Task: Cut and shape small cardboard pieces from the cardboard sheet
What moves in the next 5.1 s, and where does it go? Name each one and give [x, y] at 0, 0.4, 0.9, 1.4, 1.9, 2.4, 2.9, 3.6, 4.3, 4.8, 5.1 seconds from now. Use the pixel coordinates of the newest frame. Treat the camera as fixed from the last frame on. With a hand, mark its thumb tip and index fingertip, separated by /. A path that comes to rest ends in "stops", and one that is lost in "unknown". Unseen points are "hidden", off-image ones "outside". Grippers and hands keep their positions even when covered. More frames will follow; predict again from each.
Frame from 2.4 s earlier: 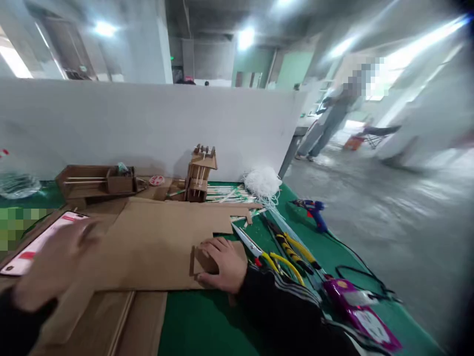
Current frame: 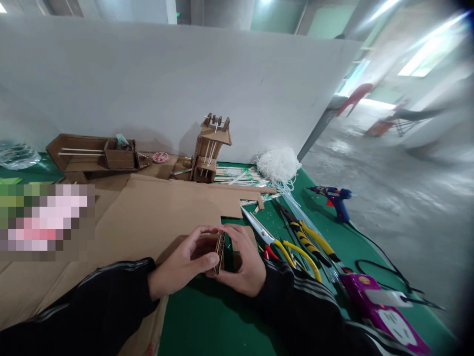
stack of small cardboard squares: [220, 253] [218, 254] [216, 246] [217, 245] [223, 257] [226, 252] [218, 244] [222, 244] [223, 246] [225, 240] [224, 246]
left hand: [216, 253]/[220, 232] [219, 265]/[217, 232] [215, 264]/[207, 229] [204, 259]/[219, 236] [204, 267]/[224, 246] [216, 271]/[215, 229] [207, 256]/[211, 225] [213, 264]/[214, 221] [210, 247]/[215, 227] [211, 254]/[214, 220] [213, 260]/[221, 228]
right hand: [210, 272]/[216, 227] [212, 272]/[216, 228] [207, 290]/[225, 217] [228, 244]/[210, 235] [230, 259]/[211, 249] [244, 252]/[214, 248] [221, 246]/[215, 236] [224, 241]/[219, 237] [225, 244]/[218, 239] [223, 238]/[221, 233] [219, 245]/[220, 242]

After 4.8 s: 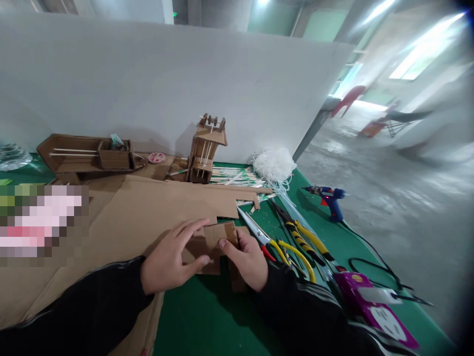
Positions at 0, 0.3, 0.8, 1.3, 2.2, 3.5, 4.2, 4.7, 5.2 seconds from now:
stack of small cardboard squares: [220, 241] [219, 247] [216, 248] [212, 251] [199, 239] [200, 239] [185, 221] [183, 222] [180, 220]
red and yellow handled scissors: [264, 239] [264, 239] [264, 239] [264, 239] [264, 239] [268, 243] [221, 260] [217, 264] [216, 265]
left hand: [206, 255]/[209, 221] [209, 261]/[216, 229] [201, 259]/[214, 229] [204, 258]/[214, 229] [191, 249]/[199, 220] [192, 250]/[201, 217] [180, 234]/[180, 195] [177, 235]/[179, 196] [174, 233]/[176, 193]
right hand: [218, 239]/[216, 234] [214, 247]/[215, 243] [213, 246]/[213, 246] [210, 252]/[211, 253] [213, 243]/[210, 242] [282, 265]/[278, 247] [219, 283]/[216, 257] [216, 284]/[215, 266] unknown

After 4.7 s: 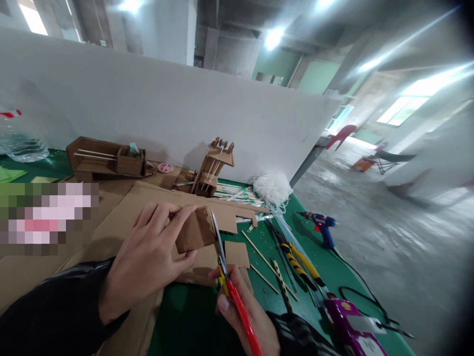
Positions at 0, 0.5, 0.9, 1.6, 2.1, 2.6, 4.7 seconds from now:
left hand: [187, 240]/[195, 205] [185, 238]/[192, 203] [185, 239]/[192, 204] [186, 240]/[193, 204] [185, 241]/[194, 207] [185, 242]/[195, 208] [189, 249]/[200, 214]

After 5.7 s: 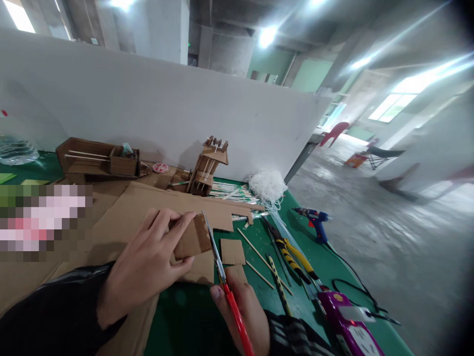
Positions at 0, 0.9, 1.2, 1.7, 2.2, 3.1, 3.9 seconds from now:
stack of small cardboard squares: [192, 236] [196, 243] [210, 275] [222, 271] [221, 271] [219, 268] [216, 269]
red and yellow handled scissors: [221, 271] [232, 265] [249, 262] [255, 251] [257, 251] [257, 257] [254, 257]
left hand: [184, 246]/[194, 212] [188, 254]/[199, 219] [196, 289]/[217, 252] [207, 274]/[221, 245] [209, 272]/[218, 246] [212, 290]/[215, 243] [201, 288]/[216, 246]
right hand: [211, 281]/[212, 290] [229, 281]/[215, 284] [223, 280]/[220, 268] [231, 268]/[229, 264] [231, 267]/[228, 263] [227, 264]/[227, 261] [224, 267]/[224, 259]

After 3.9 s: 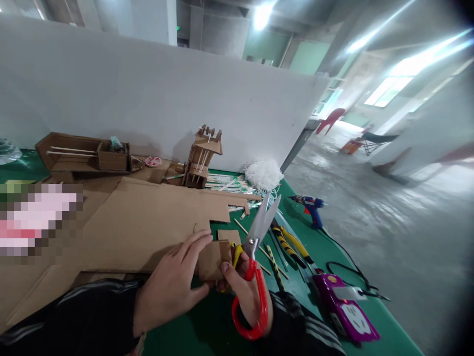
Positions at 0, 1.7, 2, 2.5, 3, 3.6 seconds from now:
stack of small cardboard squares: [213, 260] [211, 262] [208, 260] [205, 256] [194, 209] [197, 204]
red and yellow handled scissors: [251, 246] [244, 252] [243, 251] [246, 249] [230, 248] [220, 255]
left hand: [199, 279]/[212, 237] [194, 272]/[211, 242] [194, 270]/[208, 239] [194, 267]/[205, 236] [182, 223]/[189, 191] [185, 216]/[192, 186]
right hand: [221, 257]/[221, 250] [214, 264]/[213, 267] [213, 263]/[215, 264] [214, 265]/[219, 263] [217, 272]/[209, 260] [217, 280]/[205, 273]

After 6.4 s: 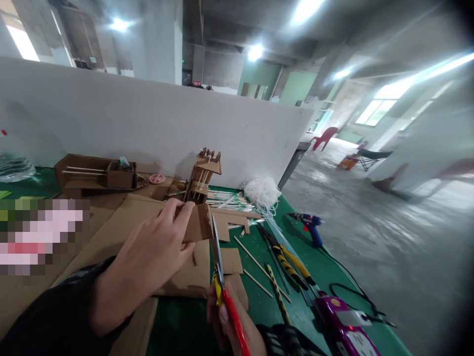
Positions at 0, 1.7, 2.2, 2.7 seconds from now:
stack of small cardboard squares: [195, 222] [197, 226] [204, 232] [204, 232]
left hand: [184, 235]/[192, 207] [187, 236]/[194, 207] [193, 243]/[201, 213] [193, 244]/[201, 213]

